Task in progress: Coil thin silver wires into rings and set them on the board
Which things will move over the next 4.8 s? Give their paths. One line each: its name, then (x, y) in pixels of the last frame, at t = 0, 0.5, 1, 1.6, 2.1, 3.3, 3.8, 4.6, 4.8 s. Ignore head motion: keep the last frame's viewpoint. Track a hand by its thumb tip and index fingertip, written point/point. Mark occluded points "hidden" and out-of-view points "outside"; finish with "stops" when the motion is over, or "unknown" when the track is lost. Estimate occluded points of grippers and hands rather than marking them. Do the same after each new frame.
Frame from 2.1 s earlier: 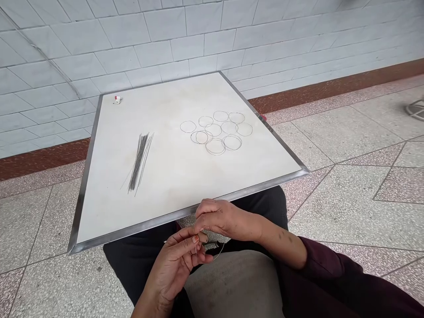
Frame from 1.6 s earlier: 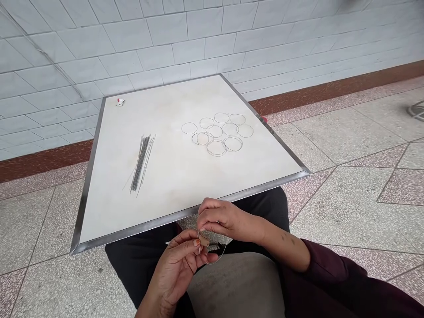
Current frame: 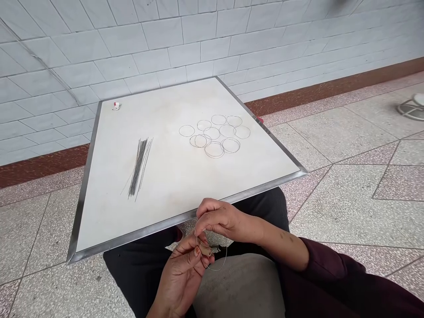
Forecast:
thin silver wire ring: (212, 251) (204, 235) (177, 220) (179, 218) (180, 218) (179, 214) (178, 216) (179, 220) (178, 221)
left hand: (202, 249)/(202, 250) (195, 245)/(195, 249) (172, 233)/(174, 233) (176, 235)/(178, 237) (179, 235)/(177, 237) (177, 229)/(176, 230) (174, 230)/(169, 233) (169, 233)/(164, 235) (170, 231)/(164, 233)
right hand: (203, 229)/(197, 236) (197, 234)/(189, 211) (194, 234)/(187, 220) (194, 226)/(193, 222) (197, 228)/(195, 223) (189, 240)/(189, 222) (191, 238)/(196, 224) stops

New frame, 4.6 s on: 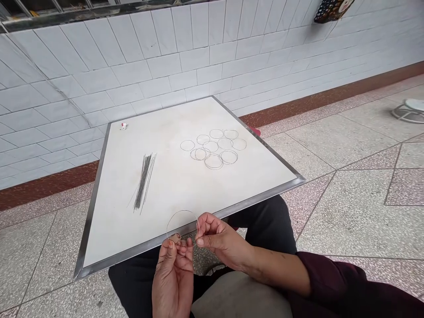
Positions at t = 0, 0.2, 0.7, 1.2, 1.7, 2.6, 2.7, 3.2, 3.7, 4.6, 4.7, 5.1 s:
thin silver wire ring: (182, 229) (182, 229) (188, 242) (198, 250) (201, 261) (196, 258) (196, 257) (200, 262) stops
left hand: (174, 243)/(169, 244) (175, 241)/(169, 242) (180, 243)/(175, 244) (187, 249)/(187, 251) (194, 255)/(197, 261) (179, 246)/(186, 237) (182, 249)/(183, 239) (188, 251)/(187, 246) (191, 250)/(190, 247) (185, 248)/(187, 235) stops
right hand: (198, 244)/(200, 231) (197, 246)/(199, 232) (203, 237)/(199, 221) (199, 231)/(197, 230) (194, 247)/(187, 249) (195, 244)/(192, 246) (196, 243)/(192, 245) (195, 249)/(190, 253) (193, 253)/(192, 255) (197, 244)/(195, 249) (198, 243)/(196, 248) (199, 242)/(198, 248)

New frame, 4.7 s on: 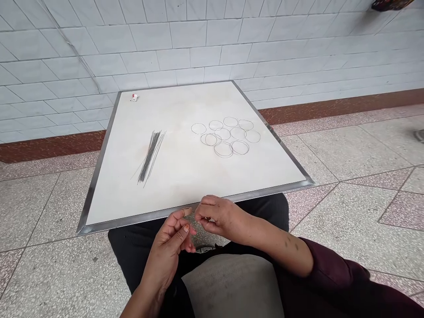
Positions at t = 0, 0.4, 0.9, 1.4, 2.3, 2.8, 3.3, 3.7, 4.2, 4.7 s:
thin silver wire ring: (200, 235) (202, 237) (201, 232) (202, 229) (194, 240) (188, 238) (182, 240) (183, 242) (188, 242) (192, 243)
left hand: (190, 224)/(191, 212) (191, 224)/(192, 213) (189, 226)/(190, 211) (190, 230)/(186, 214) (172, 219)/(193, 204) (168, 219)/(187, 202) (154, 221)/(179, 199) (154, 222)/(179, 201) (162, 224)/(184, 201) (168, 224)/(186, 204)
right hand: (200, 221)/(199, 225) (202, 220)/(201, 225) (208, 212)/(207, 216) (210, 210)/(208, 212) (198, 220)/(193, 220) (199, 215)/(192, 213) (201, 218)/(194, 215) (189, 222)/(183, 219) (190, 219)/(185, 219) (190, 222)/(188, 223)

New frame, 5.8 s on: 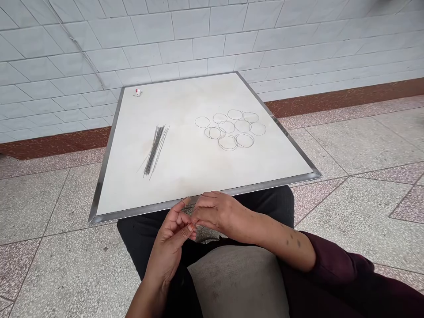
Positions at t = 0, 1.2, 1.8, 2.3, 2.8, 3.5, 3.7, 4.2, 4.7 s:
thin silver wire ring: (201, 226) (203, 227) (206, 229) (207, 228) (210, 234) (213, 236) (211, 235) (201, 230) (204, 226)
left hand: (193, 222)/(189, 201) (196, 226)/(192, 203) (201, 229)/(198, 208) (200, 233)/(201, 213) (204, 237)/(204, 215) (203, 238)/(198, 209) (201, 240)/(196, 206) (189, 235)/(177, 202) (193, 234)/(178, 202)
right hand: (195, 222)/(197, 225) (195, 225)/(189, 223) (198, 231)/(198, 232) (199, 231)/(201, 235) (199, 238)/(196, 238) (198, 235)/(197, 237) (198, 234)/(200, 237) (206, 213)/(205, 214) (207, 209)/(207, 211)

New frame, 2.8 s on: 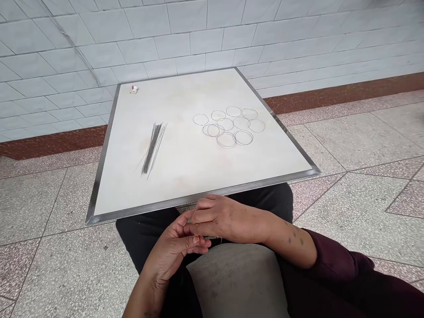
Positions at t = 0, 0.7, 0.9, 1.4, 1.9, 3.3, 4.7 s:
thin silver wire ring: (208, 233) (211, 235) (209, 235) (200, 230) (202, 226) (191, 202) (191, 214)
left hand: (202, 237)/(203, 214) (201, 238)/(196, 209) (199, 240)/(194, 205) (187, 235)/(175, 202) (191, 234)/(175, 202) (182, 215)/(170, 199) (182, 221)/(171, 197)
right hand: (198, 238)/(194, 238) (196, 235)/(196, 237) (196, 234)/(198, 237) (204, 212)/(203, 214) (206, 209)/(206, 211) (190, 225)/(193, 223) (202, 225)/(205, 222)

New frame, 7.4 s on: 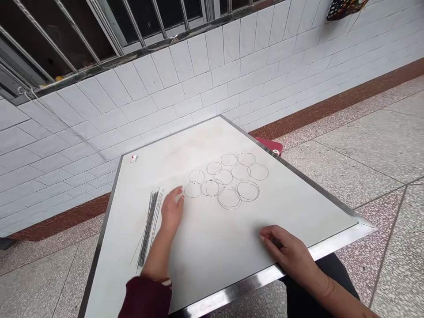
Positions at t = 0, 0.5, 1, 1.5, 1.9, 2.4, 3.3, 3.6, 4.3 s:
thin silver wire ring: (192, 190) (188, 186) (187, 185) (186, 186) (191, 185) (185, 204) (199, 277) (203, 293) (211, 301)
left hand: (181, 195)/(183, 187) (188, 202)/(190, 193) (184, 195)/(189, 184) (176, 197)/(170, 187) (177, 197)/(171, 187) (171, 197)/(177, 194) (187, 265)/(195, 269) (192, 279)/(200, 284) (200, 288)/(207, 292)
right hand: (264, 237)/(262, 239) (261, 239)/(261, 239) (261, 241)/(262, 242) (189, 178)/(188, 178) (183, 182)/(182, 177) (187, 192)/(186, 193) (199, 264)/(195, 264) (200, 277)/(196, 278) (210, 281)/(205, 285)

